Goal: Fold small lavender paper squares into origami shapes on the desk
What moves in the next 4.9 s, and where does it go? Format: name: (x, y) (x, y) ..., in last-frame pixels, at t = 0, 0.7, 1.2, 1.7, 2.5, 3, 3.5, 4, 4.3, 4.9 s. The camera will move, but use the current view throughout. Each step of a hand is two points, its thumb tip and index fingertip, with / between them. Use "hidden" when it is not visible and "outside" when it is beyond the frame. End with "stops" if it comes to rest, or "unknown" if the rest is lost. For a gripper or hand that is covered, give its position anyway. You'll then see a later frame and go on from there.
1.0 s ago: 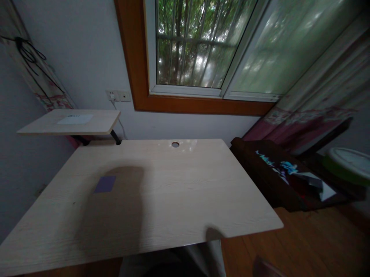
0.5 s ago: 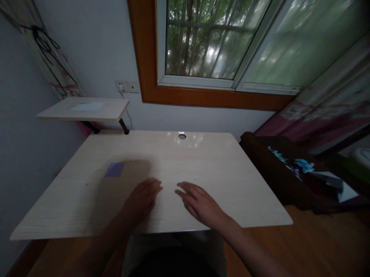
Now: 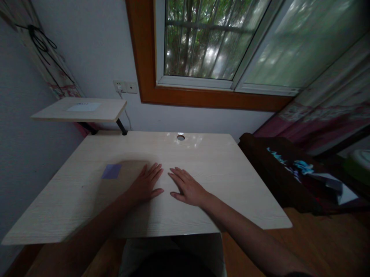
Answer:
right hand: (173, 195)/(170, 174) (169, 191)/(168, 169) stops

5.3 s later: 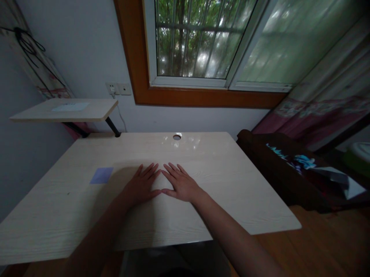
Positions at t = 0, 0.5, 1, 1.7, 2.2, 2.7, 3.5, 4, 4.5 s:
lavender paper square: (101, 175) (101, 175) (101, 175) (101, 175) (102, 175) (114, 172) (160, 159) (159, 158) (165, 155)

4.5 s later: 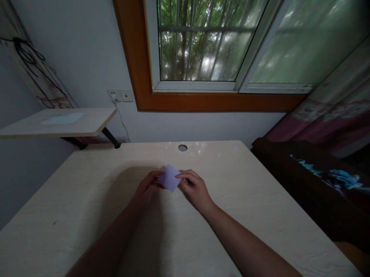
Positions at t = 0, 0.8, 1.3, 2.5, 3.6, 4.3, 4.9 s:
lavender paper square: (170, 178) (171, 179) (174, 181) (172, 184) (176, 183) stops
left hand: (159, 183)/(163, 175) (166, 188)/(167, 184) (167, 186)/(161, 185) (167, 185)/(166, 188) (167, 184)/(171, 179) (169, 187)/(168, 187) (171, 190)/(169, 190)
right hand: (179, 182)/(175, 179) (176, 185)/(175, 185) (177, 182)/(181, 180) (175, 186)/(178, 173) stops

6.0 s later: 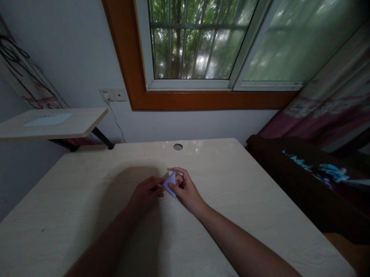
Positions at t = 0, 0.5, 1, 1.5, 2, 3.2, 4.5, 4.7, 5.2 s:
left hand: (163, 188)/(167, 181) (163, 189)/(168, 182) (163, 189)/(168, 183) (163, 189)/(167, 183) (163, 188)/(165, 188) (165, 191)/(164, 191) (164, 191)/(169, 181) stops

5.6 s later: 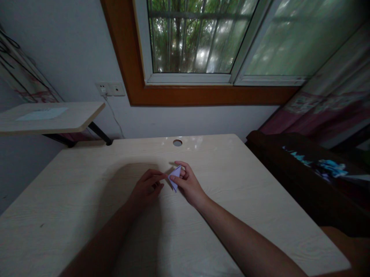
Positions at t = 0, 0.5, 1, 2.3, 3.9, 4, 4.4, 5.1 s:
lavender paper square: (175, 178) (174, 178) (172, 181) (172, 181) (171, 182) (170, 182) (170, 184) (168, 189)
left hand: (161, 184)/(167, 178) (162, 184)/(167, 177) (163, 184)/(167, 179) (163, 185)/(168, 180) (163, 186)/(161, 190) (162, 186)/(160, 190) (162, 185)/(159, 190) (166, 187)/(162, 193)
right hand: (172, 177)/(176, 164) (170, 180)/(175, 165) (168, 184)/(171, 168) stops

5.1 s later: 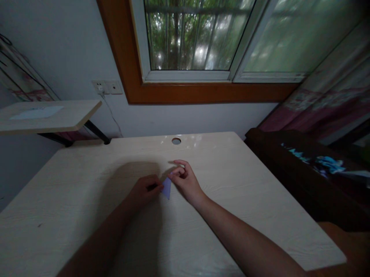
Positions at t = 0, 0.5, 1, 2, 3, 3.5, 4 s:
lavender paper square: (166, 188) (166, 185) (167, 187) (166, 180) (162, 174) (157, 171) (162, 175)
left hand: (164, 186)/(160, 192) (162, 184)/(158, 190) (163, 186)/(159, 192) (161, 181)/(158, 187) (157, 177)/(155, 183) (153, 173)/(152, 178) (157, 176)/(155, 182)
right hand: (169, 176)/(175, 163) (170, 175)/(175, 162) (173, 171)/(178, 161) (165, 181)/(170, 165) (166, 178)/(171, 164) (164, 182)/(168, 168) (167, 176)/(166, 172)

